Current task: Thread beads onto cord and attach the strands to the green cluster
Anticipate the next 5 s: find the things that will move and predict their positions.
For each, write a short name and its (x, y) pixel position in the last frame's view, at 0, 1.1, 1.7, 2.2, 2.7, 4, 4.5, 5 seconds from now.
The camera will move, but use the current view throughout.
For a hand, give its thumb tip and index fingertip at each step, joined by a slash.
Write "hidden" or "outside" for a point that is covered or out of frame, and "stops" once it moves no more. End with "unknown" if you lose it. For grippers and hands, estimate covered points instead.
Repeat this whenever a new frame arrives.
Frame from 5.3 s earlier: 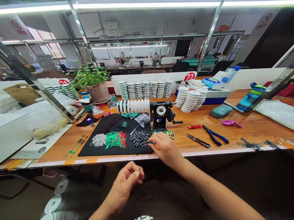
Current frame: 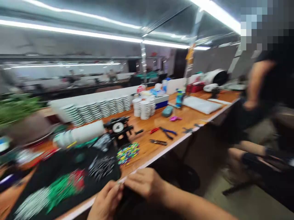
thin cord with beads: hidden (110, 178) (116, 190) (117, 191) (117, 191) (115, 186) (114, 193) (114, 183)
right hand: (130, 190)/(126, 182) (112, 173)/(111, 177) (122, 195)/(115, 199) (113, 177)/(114, 181) (121, 196)/(118, 200) (115, 179)/(115, 185) (121, 197)/(115, 201) (106, 177)/(108, 182)

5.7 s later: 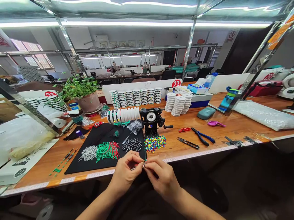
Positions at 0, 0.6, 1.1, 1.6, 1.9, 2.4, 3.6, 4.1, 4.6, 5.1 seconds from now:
thin cord with beads: (144, 164) (143, 150) (143, 163) (144, 157) (145, 164) (144, 158) (149, 168) (146, 167) (147, 165) (148, 165)
left hand: (143, 161)/(143, 165) (139, 152)/(140, 155) (142, 161)/(143, 163) (141, 159)/(142, 162) (144, 163)/(144, 167) (144, 165)/(148, 168) (134, 159)/(148, 167) (139, 161)/(147, 167) (147, 167)/(145, 170) (150, 166)/(149, 171)
right hand: (147, 167)/(143, 169) (146, 144)/(146, 146) (147, 165)/(143, 166) (145, 149)/(146, 152) (145, 167)/(144, 169) (141, 153)/(142, 158) (148, 169)/(150, 174) (146, 168)/(147, 174) (147, 169)/(148, 173) (151, 168)/(149, 169)

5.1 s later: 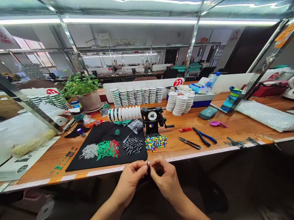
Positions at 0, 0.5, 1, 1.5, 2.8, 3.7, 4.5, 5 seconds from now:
thin cord with beads: (148, 164) (148, 165) (145, 164) (143, 161) (145, 164) (147, 165) (146, 166) (148, 161)
left hand: (150, 166)/(150, 171) (149, 168)/(148, 169) (142, 166)/(146, 170) (140, 163)/(142, 166) (147, 167)/(144, 169) (145, 165)/(144, 172) (145, 165)/(142, 172) (148, 161)/(143, 169)
right hand: (151, 167)/(150, 168) (148, 168)/(147, 170) (146, 162)/(143, 166) (145, 153)/(145, 156) (148, 168)/(145, 168) (148, 166)/(149, 169) (149, 164)/(145, 165) (153, 157)/(152, 160)

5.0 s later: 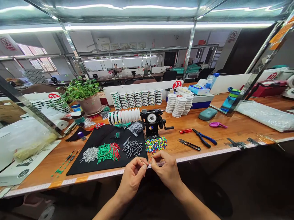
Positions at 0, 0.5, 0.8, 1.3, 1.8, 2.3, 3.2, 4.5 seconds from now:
blue-handled pliers: (203, 137) (203, 137) (203, 137) (203, 137) (203, 137) (203, 137) (206, 134) (175, 192)
thin cord with beads: (149, 164) (151, 164) (168, 173) hidden hidden hidden (161, 179) (160, 187)
left hand: (148, 164)/(144, 172) (150, 169)/(153, 170) (140, 163)/(142, 157) (165, 196)/(175, 194) (158, 182)/(167, 173) (160, 206)/(164, 210) (162, 179)/(159, 189) (159, 182)/(157, 196)
right hand: (153, 160)/(152, 163) (151, 162)/(150, 167) (168, 175)/(168, 183) (167, 197)/(165, 201) (167, 189)/(167, 195) (168, 205)/(175, 205) (203, 135)/(210, 137) (177, 201)/(176, 213)

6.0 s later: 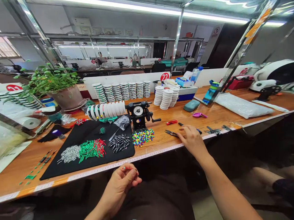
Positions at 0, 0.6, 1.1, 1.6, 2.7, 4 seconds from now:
black thread snips: (172, 134) (161, 155) (146, 185) (160, 152) (168, 136) (168, 136)
red lighter: (171, 122) (171, 122) (171, 122) (171, 122) (145, 174) (144, 180)
thin cord with beads: (136, 172) (135, 174) (139, 178) (136, 174) (128, 175) (140, 178)
left hand: (138, 169)/(135, 172) (137, 172)/(135, 175) (141, 176)/(138, 178) (140, 172)/(136, 175) (139, 176)/(135, 181) (144, 176)/(140, 184)
right hand: (178, 132)/(179, 131) (153, 167)/(150, 177) (146, 179)/(146, 194) (159, 154)/(159, 160) (147, 163)/(145, 190) (142, 170)/(145, 192)

